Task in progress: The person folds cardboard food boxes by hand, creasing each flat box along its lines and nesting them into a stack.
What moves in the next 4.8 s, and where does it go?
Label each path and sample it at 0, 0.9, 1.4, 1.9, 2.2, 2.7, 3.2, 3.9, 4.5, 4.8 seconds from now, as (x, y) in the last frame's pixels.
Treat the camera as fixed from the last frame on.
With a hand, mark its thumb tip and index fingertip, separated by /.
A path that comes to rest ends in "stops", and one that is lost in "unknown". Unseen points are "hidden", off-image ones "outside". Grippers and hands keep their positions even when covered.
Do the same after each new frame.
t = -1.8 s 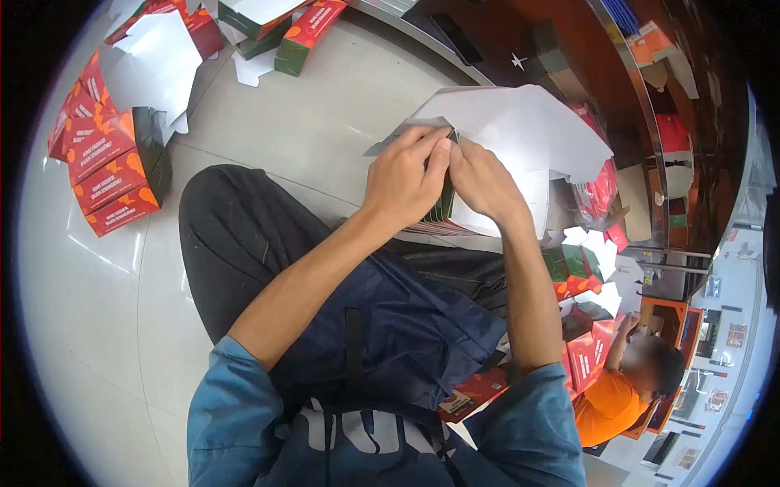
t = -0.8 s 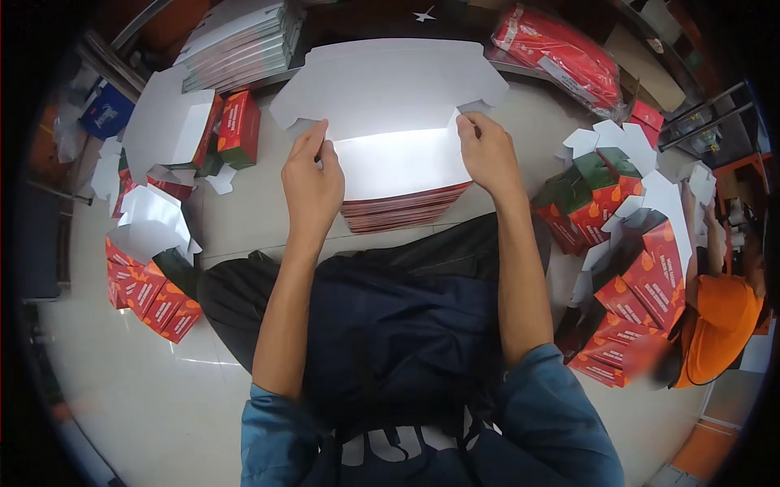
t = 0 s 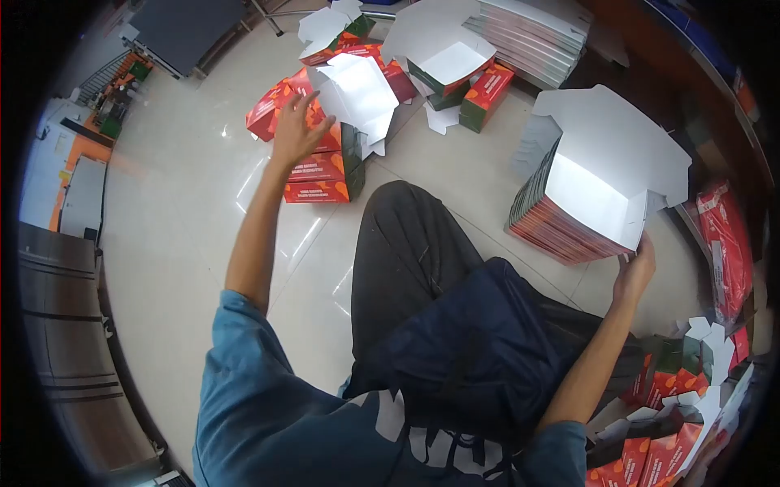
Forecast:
stack of nested red and green food boxes: (579, 207) (579, 205) (586, 226) (586, 226) (586, 226) (586, 226) (580, 237) stops
red and green cardboard food box: (347, 97) (309, 153) (248, 108) (320, 126) (558, 96) (613, 178) (611, 190) (610, 200) stops
left hand: (330, 122)/(316, 96) (260, 186)/(274, 177) (175, 117)/(192, 107) (246, 161)/(249, 135) (545, 158)/(592, 172) (548, 187)/(553, 161) (548, 185)/(552, 171) (546, 191)/(540, 179) (544, 194)/(556, 160) (544, 202)/(552, 171)
right hand: (648, 236)/(640, 227) (631, 237)/(630, 226) (655, 239)/(675, 226) (386, 241)/(471, 71) (645, 208)/(660, 186) (644, 239)/(650, 238) (637, 246)/(645, 248) (634, 261)/(642, 259) (665, 204)/(665, 216) (656, 210)/(660, 214)

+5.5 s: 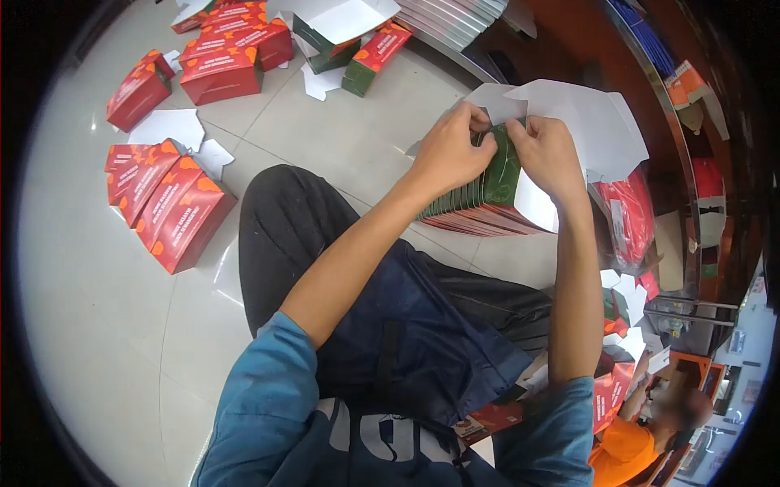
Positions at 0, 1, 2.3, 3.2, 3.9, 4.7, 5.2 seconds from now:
red and green cardboard food box: (536, 177) (538, 175) (549, 190) stops
red and green cardboard food box: (124, 158) (124, 158) (121, 207) (231, 127) (299, 122) (194, 151) (215, 128)
left hand: (489, 139)/(478, 120) (495, 137)/(492, 128) (126, 186)/(126, 180) (90, 175)/(117, 90) (111, 186)/(123, 98) (102, 201)/(117, 153) (136, 182)/(156, 132)
right hand: (510, 122)/(524, 145) (516, 130)/(526, 152) (535, 171)/(535, 175) (395, 307)/(480, 104) (473, 264)/(482, 215) (635, 217)/(632, 212) (454, 391)/(482, 179)

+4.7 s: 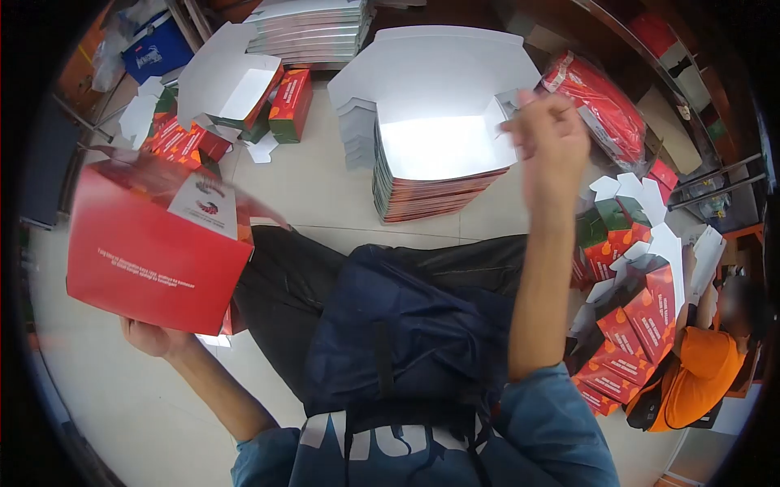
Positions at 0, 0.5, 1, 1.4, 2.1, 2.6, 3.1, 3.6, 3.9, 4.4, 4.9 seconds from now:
stack of nested red and green food boxes: (439, 170) (439, 170) (439, 170) (439, 170) (451, 183) (455, 182) (459, 179) (459, 186) (462, 187) (462, 187) (455, 194)
red and green cardboard food box: (158, 250) (162, 232) (439, 143) (453, 122) (458, 124) (460, 127) (468, 126) (470, 131) (471, 134) (472, 132) (464, 138)
left hand: (124, 300)/(121, 268) (138, 281)/(139, 248) (504, 233)/(524, 205) (377, 161)/(369, 135) (391, 172)/(380, 144) (401, 175)/(390, 149) (406, 172)/(396, 149) (397, 164)/(394, 135) (398, 164)/(394, 117) (395, 165)/(390, 122) (400, 180)/(383, 132)
right hand: (521, 101)/(520, 100) (224, 326)/(211, 199) (584, 101)/(521, 86) (524, 98)/(516, 98) (524, 105)/(522, 91) (534, 103)/(532, 87) (545, 109)/(541, 94) (538, 111)/(534, 94) (536, 112)/(535, 101) (515, 107)/(518, 112) (509, 106)/(511, 103)

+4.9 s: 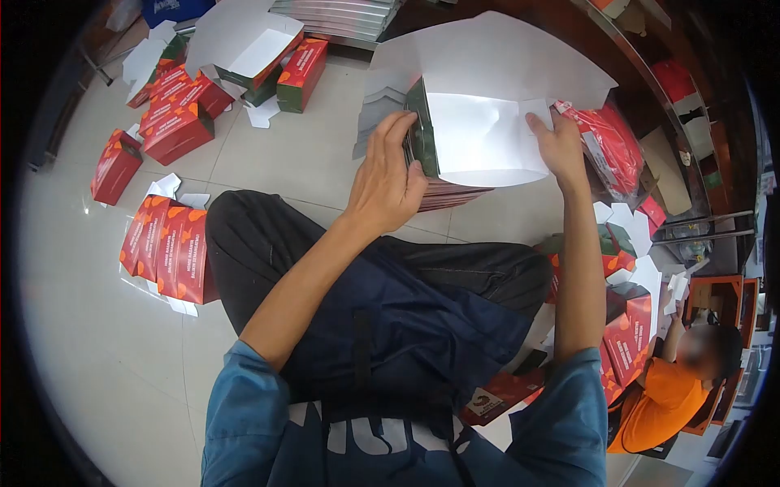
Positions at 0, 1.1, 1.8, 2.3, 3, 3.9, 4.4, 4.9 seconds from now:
stack of nested red and green food boxes: (453, 192) (436, 181) (437, 166) (449, 168) (449, 168) (449, 168) (449, 168) (458, 175)
red and green cardboard food box: (483, 139) (482, 128) (480, 121) (471, 113) (471, 113) hidden hidden hidden
red and green cardboard food box: (139, 231) (139, 231) (139, 231) (92, 234) (137, 171) (495, 120) stops
red and green cardboard food box: (154, 239) (154, 239) (154, 239) (130, 211) hidden (194, 157) stops
left hand: (413, 167)/(409, 115) (413, 138)/(412, 118) (197, 164)/(189, 144) (74, 242)/(81, 233) (107, 227)/(97, 207) (438, 167)/(435, 137) (435, 154)/(443, 125) (430, 143)/(430, 132)
right hand: (531, 117)/(531, 115) (424, 95)/(451, 112) (401, 100)/(428, 126) (409, 121)/(425, 108) (154, 225)/(198, 86) (560, 133)/(558, 117) (560, 139)/(559, 125) (561, 141)/(561, 129)

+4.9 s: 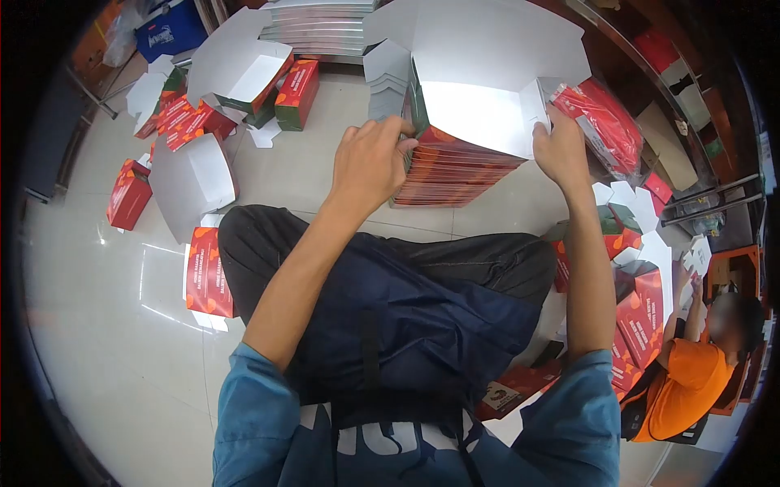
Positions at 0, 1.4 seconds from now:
right hand: (540, 123)/(540, 112) (525, 104)/(532, 110)

